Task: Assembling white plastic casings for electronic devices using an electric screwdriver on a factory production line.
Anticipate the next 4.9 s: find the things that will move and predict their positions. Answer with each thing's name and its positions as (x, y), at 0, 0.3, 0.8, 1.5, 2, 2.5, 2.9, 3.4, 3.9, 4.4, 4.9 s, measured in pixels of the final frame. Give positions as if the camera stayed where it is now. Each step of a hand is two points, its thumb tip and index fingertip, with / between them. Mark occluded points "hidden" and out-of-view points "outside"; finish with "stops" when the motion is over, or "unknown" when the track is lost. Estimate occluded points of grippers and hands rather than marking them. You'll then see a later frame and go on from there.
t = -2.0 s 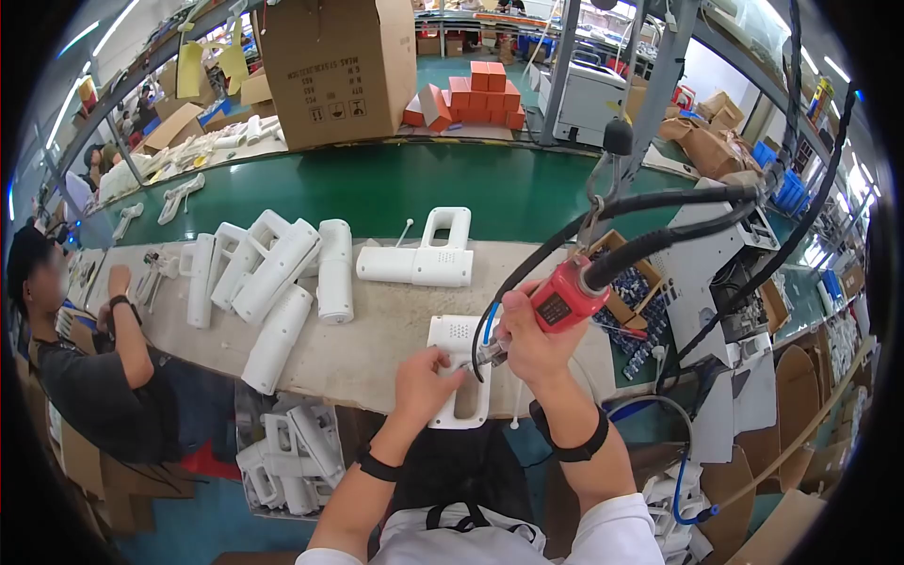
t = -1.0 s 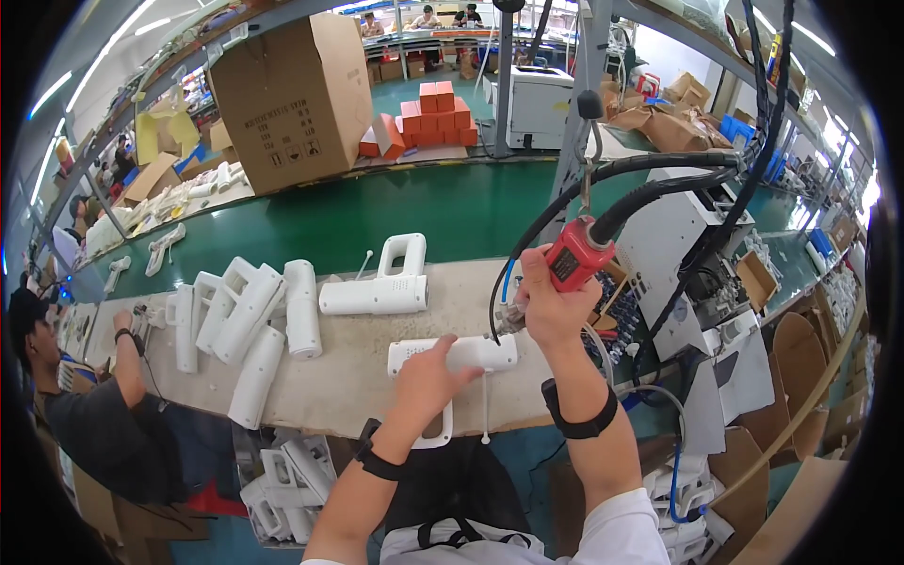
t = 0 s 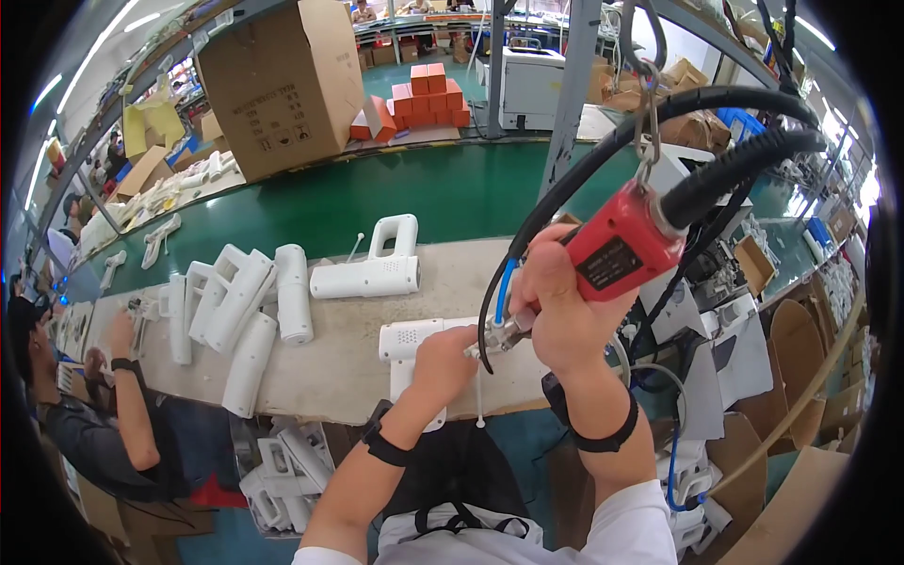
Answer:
red electric screwdriver: (614, 251) (594, 276) (565, 286) (596, 286) (409, 223) (439, 209) stops
white plastic casing: (431, 343) (437, 346) (433, 343) (422, 356) (460, 377) (460, 377) (460, 377) (460, 377) (444, 340) (423, 355) (392, 358)
left hand: (488, 349)/(482, 330) (430, 342)/(435, 348) (447, 376)/(423, 374) (463, 367)/(469, 352) (366, 360)/(374, 356) (478, 437)/(493, 436) (471, 473)/(487, 459) (312, 403)/(313, 384) (444, 356)/(433, 312) (426, 370)/(425, 334) (394, 366)/(392, 335)
right hand: (539, 250)/(546, 245) (537, 266)/(540, 268) (510, 280)/(527, 280) (501, 276)/(512, 266) (425, 253)/(401, 232) (487, 407)/(450, 406) (560, 404)/(546, 401) (755, 164)/(742, 167) (682, 383)/(656, 373) (473, 368)/(491, 324) (468, 373)/(480, 334)

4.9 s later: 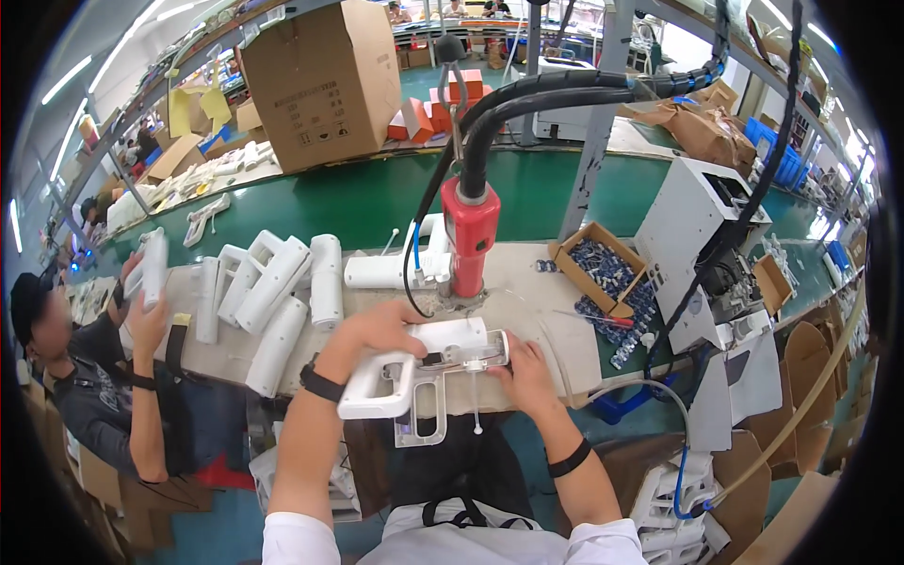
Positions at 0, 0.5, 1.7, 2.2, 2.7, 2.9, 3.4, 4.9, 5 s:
red electric screwdriver: (469, 233) (469, 233) (469, 233) (469, 233) (515, 212) (578, 215) (520, 202) (534, 214) (559, 216)
white plastic casing: (421, 347) (360, 323) (356, 323) (361, 322) (336, 321) (395, 350) (363, 347) (383, 360) (393, 356)
white casing half with wiring: (459, 364) (441, 358) (443, 354) (440, 348) (459, 353) stops
left hand: (422, 356)/(422, 327) (365, 341)/(357, 309) (389, 383)/(393, 342) (369, 337)/(376, 301) (347, 335)/(354, 288) (406, 368)/(424, 324) (369, 366)/(375, 317) (389, 376)/(400, 332) (404, 373)/(418, 330)
right hand: (491, 369)/(506, 332) (495, 369)/(510, 333) (498, 369)/(512, 334) (498, 363)/(516, 329) (484, 244)/(498, 227) (545, 254)/(562, 220) (523, 256)/(563, 224) (484, 241)/(508, 211) (514, 241)/(535, 218)

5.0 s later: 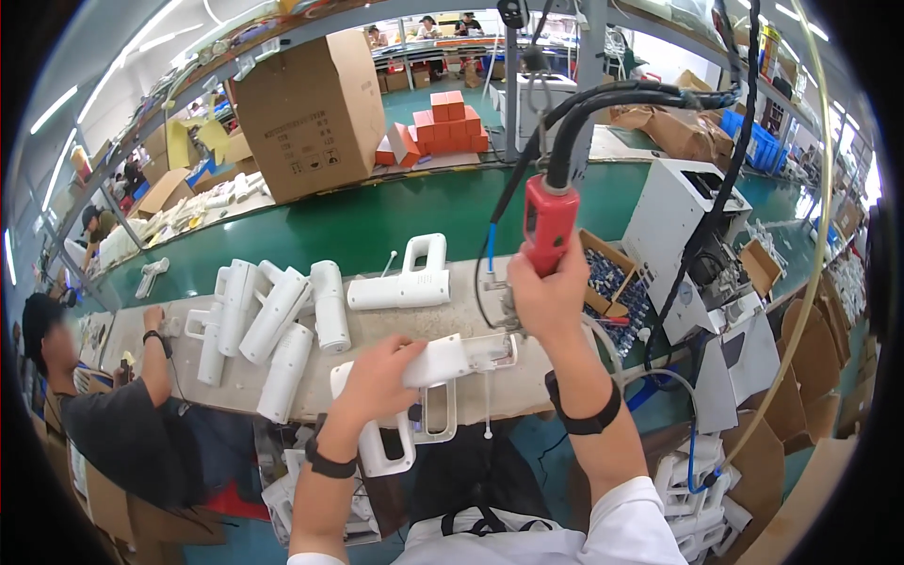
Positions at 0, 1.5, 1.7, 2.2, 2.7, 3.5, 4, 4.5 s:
red electric screwdriver: (548, 226) (590, 249) (585, 243) (622, 245) (616, 237) (538, 248) (573, 247) (548, 252)
white plastic casing: (401, 371) (449, 359) (446, 362) (445, 359) (441, 359) (442, 359) (443, 355) (448, 350)
left hand: (413, 387)/(423, 345) (501, 376)/(507, 338) (526, 374)/(529, 351) (524, 366)/(527, 360) (495, 365)/(516, 351) (502, 372)/(480, 348) (501, 361)/(482, 332) (450, 383)/(429, 339)
right hand: (510, 251)/(527, 229) (549, 264)/(561, 247) (537, 257)/(545, 246) (559, 251)/(567, 240) (546, 242)/(555, 231) (498, 251)/(504, 253) (525, 249)/(530, 250) (502, 255)/(511, 258)

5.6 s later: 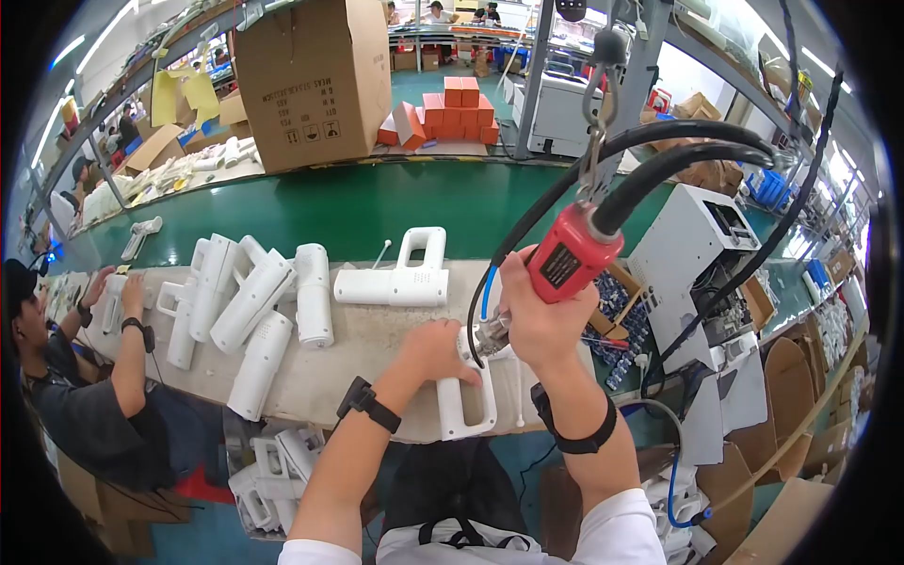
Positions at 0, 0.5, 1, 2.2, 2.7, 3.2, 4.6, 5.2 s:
red electric screwdriver: (568, 257) (553, 268) (480, 225) (513, 257) (514, 257) (600, 266) (472, 322) (681, 263)
white plastic casing: (466, 356) (467, 354) (475, 356) (476, 365) (477, 363) (467, 329) (508, 304) (508, 470)
left hand: (476, 384)/(454, 337) (461, 380)/(436, 335) (467, 381)/(437, 343) (469, 383)/(434, 332) (466, 383)/(429, 329) (467, 367)/(429, 319) (449, 352)/(430, 318) (404, 468)/(399, 418)
right hand: (509, 257)/(517, 262) (494, 266)/(501, 271) (433, 233)/(439, 241) (446, 266)/(458, 267) (459, 265)/(465, 271) (518, 269)/(525, 269) (434, 328)/(438, 333) (661, 303)/(675, 271)

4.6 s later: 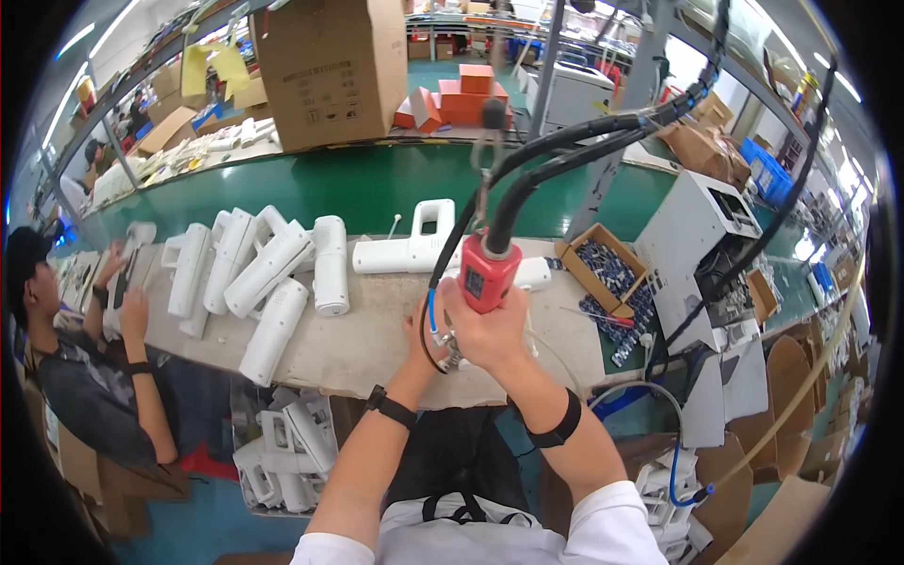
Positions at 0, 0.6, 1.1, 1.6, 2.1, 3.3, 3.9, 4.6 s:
red electric screwdriver: (486, 275) (673, 215) (547, 178) (670, 242) (714, 251) (574, 224) (686, 235) (716, 271)
white plastic casing: (517, 277) (516, 429) (674, 511) hidden hidden hidden hidden hidden
white plastic casing: (405, 253) (405, 253) (405, 253) (408, 252) (439, 319) (458, 328) (462, 332) (467, 329)
left hand: (458, 324)/(441, 290) (413, 430)/(410, 381) (580, 499)/(589, 484) (413, 266)/(420, 232) (412, 304)/(437, 286) (511, 350)/(492, 321) (507, 350)/(497, 315) (472, 350)/(441, 294)
right hand: (451, 279)/(455, 285) (656, 250)/(669, 224) (545, 223)/(557, 202) (615, 241)/(620, 242) (650, 235)/(656, 235) (537, 220)/(541, 226) (625, 216)/(631, 213) (653, 253)/(662, 246)

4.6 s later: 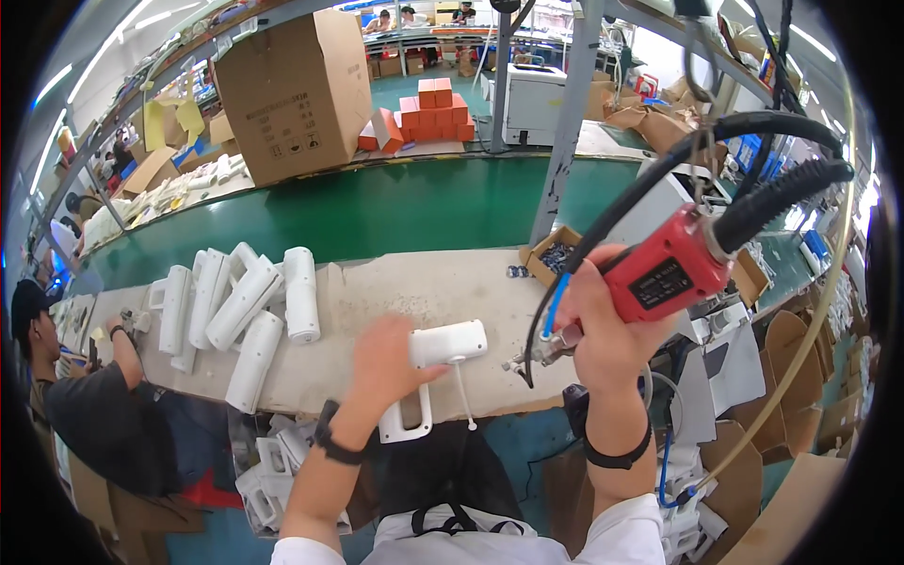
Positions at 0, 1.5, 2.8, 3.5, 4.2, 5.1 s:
red electric screwdriver: (661, 273) (687, 305) (656, 289) (503, 235) (450, 208) (411, 230)
white plastic casing: (424, 350) (396, 365) (426, 344) (408, 354) (391, 337) (421, 331)
left hand: (436, 368)/(399, 317) (392, 409)/(336, 374) (414, 386)/(372, 358) (438, 374)/(438, 355) (405, 345)/(411, 327) (444, 361)/(413, 334)
right hand: (580, 262)/(592, 252) (595, 309)/(601, 302) (563, 292)/(572, 288) (430, 254)/(434, 250) (388, 225)/(393, 219) (378, 236)/(385, 239)

